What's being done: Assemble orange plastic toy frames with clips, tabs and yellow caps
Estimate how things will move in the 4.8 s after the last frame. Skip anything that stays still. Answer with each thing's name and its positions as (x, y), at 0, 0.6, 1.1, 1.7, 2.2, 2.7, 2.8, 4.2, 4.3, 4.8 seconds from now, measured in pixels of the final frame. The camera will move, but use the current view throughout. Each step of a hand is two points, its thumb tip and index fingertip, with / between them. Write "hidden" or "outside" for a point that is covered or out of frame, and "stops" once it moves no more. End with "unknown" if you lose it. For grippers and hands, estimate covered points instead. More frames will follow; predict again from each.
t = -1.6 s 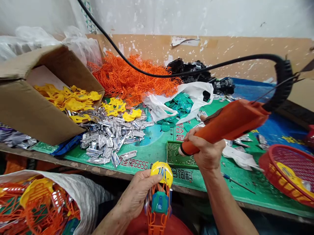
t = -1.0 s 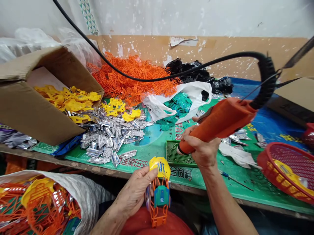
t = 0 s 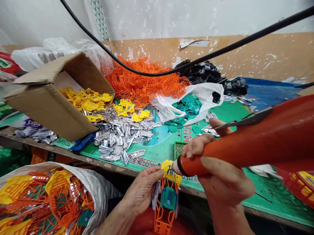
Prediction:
orange toy frame with yellow cap: (167, 196) (166, 195) (166, 196) (165, 200) (165, 204) (164, 210) (163, 210) (116, 225) (97, 229) outside
orange electric screwdriver: (250, 144) (243, 142) (244, 149) (261, 160) (289, 119) outside outside stops
left hand: (168, 171)/(168, 172) (167, 171)/(167, 173) (168, 171)/(167, 174) (170, 174)/(167, 177) (167, 178)/(168, 182) (164, 181)/(167, 183) (163, 179)/(168, 180) (108, 234)/(120, 204) outside/(100, 210) outside/(95, 211)
right hand: (200, 156)/(212, 138) (188, 157)/(195, 132) (185, 160)/(198, 132) (189, 166)/(200, 143) (223, 134)/(240, 123) (211, 151)/(234, 131) (204, 157)/(218, 137) unknown

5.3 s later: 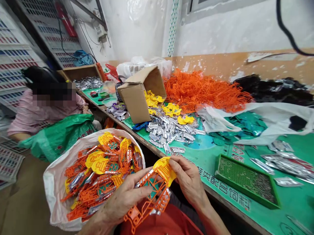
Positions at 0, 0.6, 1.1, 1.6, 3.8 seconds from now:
orange toy frame with yellow cap: (154, 189) (167, 188) (173, 182) (183, 187) (190, 187)
left hand: (156, 187)/(160, 171) (165, 185)/(166, 171) (170, 178)/(171, 163) (181, 184)/(186, 165) unknown
right hand: (170, 161)/(164, 162) (182, 161)/(173, 161) (188, 163)/(181, 153) (196, 174)/(189, 164) (192, 172)/(193, 174)

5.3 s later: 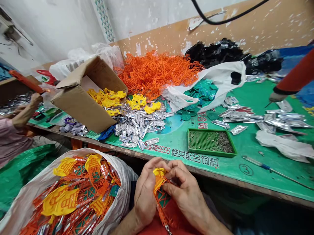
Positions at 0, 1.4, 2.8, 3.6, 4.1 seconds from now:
orange toy frame with yellow cap: (162, 194) (164, 194) (165, 191) (162, 189) (159, 181)
left hand: (155, 168)/(159, 161) (151, 164)/(155, 160) (162, 174)/(161, 163) (161, 174)/(161, 162) (156, 169)/(156, 162)
right hand: (162, 182)/(166, 186) (163, 178)/(167, 172) (162, 178)/(169, 169) (164, 176)/(166, 170) (169, 170)/(166, 172)

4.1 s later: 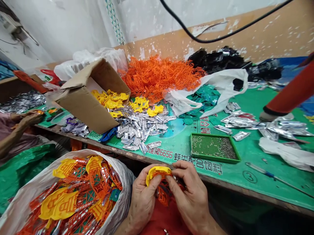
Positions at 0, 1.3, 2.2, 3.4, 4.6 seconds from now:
orange toy frame with yellow cap: (162, 186) (163, 182) (168, 185) (167, 181) (166, 185)
left hand: (160, 174)/(159, 166) (161, 170)/(159, 165) (166, 168)/(164, 161) (167, 172)/(171, 162) (167, 175)/(170, 167)
right hand: (173, 175)/(170, 177) (168, 170)/(168, 168) (167, 166)/(172, 171) (172, 170)/(166, 169) (174, 171)/(169, 175)

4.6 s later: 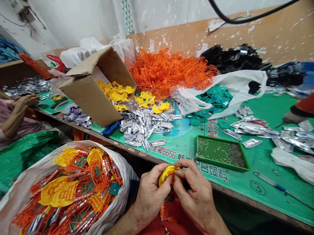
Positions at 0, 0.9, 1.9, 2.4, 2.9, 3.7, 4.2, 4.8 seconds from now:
orange toy frame with yellow cap: (168, 186) (174, 190) (173, 186) (179, 194) (180, 201) (172, 183) (177, 184) (180, 186)
left hand: (170, 176)/(173, 168) (170, 179)/(178, 171) (173, 160)/(170, 155) (189, 170)/(190, 155) (195, 178)/(196, 164) (172, 158)/(176, 157) (184, 178)/(185, 179) (184, 171)/(183, 174)
right hand: (178, 174)/(173, 177) (175, 177)/(179, 172) (181, 154)/(175, 150) (199, 172)/(188, 159) (200, 181)/(192, 163) (193, 179)/(190, 173) (187, 166)/(186, 166) (185, 160)/(187, 164)

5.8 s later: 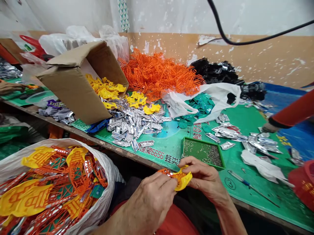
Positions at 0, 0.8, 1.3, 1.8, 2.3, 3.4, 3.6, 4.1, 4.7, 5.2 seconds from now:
orange toy frame with yellow cap: (172, 179) (173, 180) (166, 168) (167, 167) (171, 171) (177, 189) (175, 190) (174, 189) (178, 194) (179, 197)
left hand: (175, 191)/(185, 193) (175, 189)/(180, 190) (173, 184)/(181, 178) (173, 184)/(185, 178) (168, 181)/(183, 182) (173, 195)/(187, 201) (172, 200)/(187, 206) (173, 203)/(191, 208) (178, 203)/(191, 206) (180, 208)/(188, 214)
right hand: (186, 183)/(184, 174) (178, 185)/(179, 175) (182, 179)/(180, 176) (182, 180)/(181, 174) (182, 184)/(185, 175) (187, 200)/(190, 202) (188, 202)/(188, 210) (190, 203)/(185, 209) (187, 204)/(185, 209) (190, 212)/(187, 211)

